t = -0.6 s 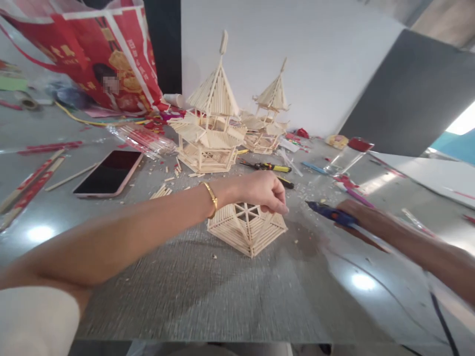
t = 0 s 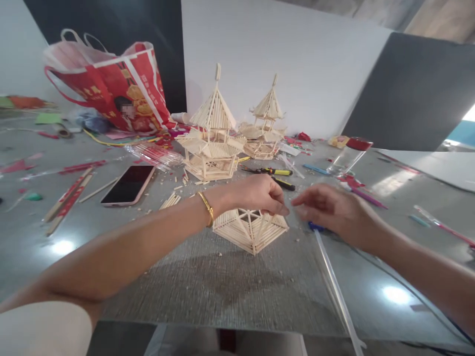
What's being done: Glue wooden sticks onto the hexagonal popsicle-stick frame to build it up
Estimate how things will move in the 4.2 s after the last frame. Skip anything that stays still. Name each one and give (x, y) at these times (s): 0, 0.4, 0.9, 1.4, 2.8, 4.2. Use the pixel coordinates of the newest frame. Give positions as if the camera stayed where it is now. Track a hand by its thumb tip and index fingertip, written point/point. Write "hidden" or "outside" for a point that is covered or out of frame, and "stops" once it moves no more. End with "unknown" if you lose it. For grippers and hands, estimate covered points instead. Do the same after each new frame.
short wooden stick: hidden hidden hidden (248, 220) (259, 232) (258, 233)
left hand: (289, 215)/(280, 215) (282, 195)/(276, 197) (239, 211)/(233, 215) (252, 209)/(245, 207) (273, 221)/(267, 212) (265, 227)/(259, 229)
right hand: (301, 210)/(297, 203) (272, 218)/(271, 222) (271, 221)/(268, 222) (271, 222)/(268, 223) (266, 236)/(265, 240) (260, 244)/(257, 247)

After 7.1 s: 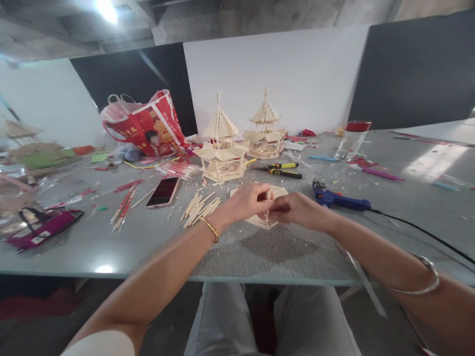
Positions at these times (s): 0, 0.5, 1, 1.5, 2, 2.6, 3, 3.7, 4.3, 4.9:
left hand: (273, 202)/(271, 206) (273, 205)/(270, 208) (271, 203)/(269, 207) (272, 203)/(270, 207) (272, 203)/(270, 207) (274, 204)/(270, 207) (277, 202)/(271, 206) (271, 196)/(271, 190) (273, 199)/(275, 193) (275, 199)/(278, 192)
right hand: (270, 217)/(271, 222) (270, 218)/(271, 221) (272, 216)/(274, 216) (270, 219)/(271, 217) (272, 218)/(269, 216) (272, 220)/(269, 214) (276, 216)/(273, 213) (271, 215)/(266, 211) (266, 214)/(263, 215) (266, 212)/(261, 216)

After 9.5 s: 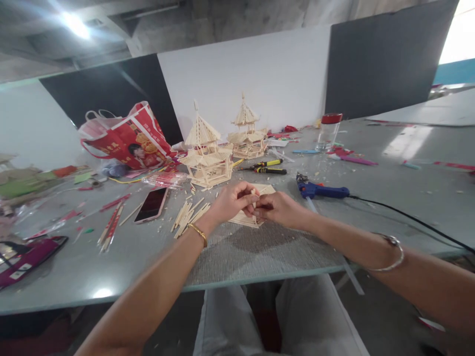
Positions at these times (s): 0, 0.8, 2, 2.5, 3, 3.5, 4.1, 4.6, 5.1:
hexagonal stick frame: (250, 205) (250, 205) (248, 206) (248, 209) (244, 211) stops
left hand: (261, 197)/(257, 198) (261, 197)/(260, 190) (222, 193)/(223, 193) (221, 196)/(221, 199) (220, 201)/(219, 199) (227, 196)/(226, 198) (255, 190)/(260, 183) (259, 191)/(263, 185) (264, 190)/(266, 184)
right hand: (257, 213)/(256, 219) (268, 204)/(257, 204) (280, 201)/(278, 204) (278, 201)/(279, 207) (272, 202)/(275, 207) (276, 204)/(277, 205) (281, 203)/(278, 205) (277, 184)/(273, 185) (274, 210)/(265, 202)

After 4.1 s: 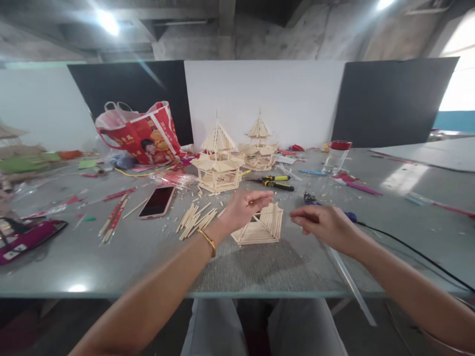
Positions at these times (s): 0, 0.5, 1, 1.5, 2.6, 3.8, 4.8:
left hand: (269, 202)/(274, 195) (273, 203)/(276, 198) (280, 203)/(279, 197) (281, 205)/(282, 199) (284, 205)/(284, 208) (279, 203)/(279, 194) (240, 192)/(240, 196)
right hand: (294, 218)/(289, 220) (291, 198)/(285, 199) (286, 224)/(275, 215) (277, 235)/(273, 232) (274, 233)/(278, 234) (286, 230)/(283, 222) (290, 240)/(291, 239)

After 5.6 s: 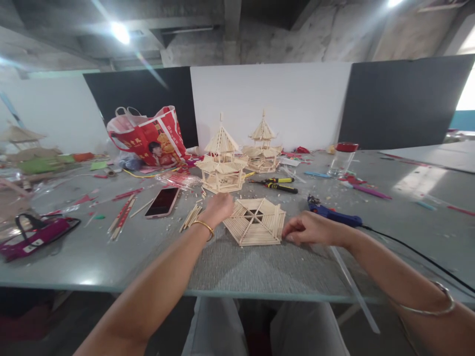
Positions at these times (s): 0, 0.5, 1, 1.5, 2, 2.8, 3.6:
left hand: (230, 203)/(228, 206) (228, 204)/(225, 205) (228, 211)/(227, 222) (239, 197)/(236, 201) (261, 202)/(262, 202) (284, 187)/(283, 188) (286, 195)/(285, 194)
right hand: (290, 240)/(284, 242) (290, 231)/(281, 233) (292, 230)/(285, 234) (296, 221)/(287, 223) (300, 209)/(289, 207) (300, 202)/(288, 198) (300, 202)/(288, 192)

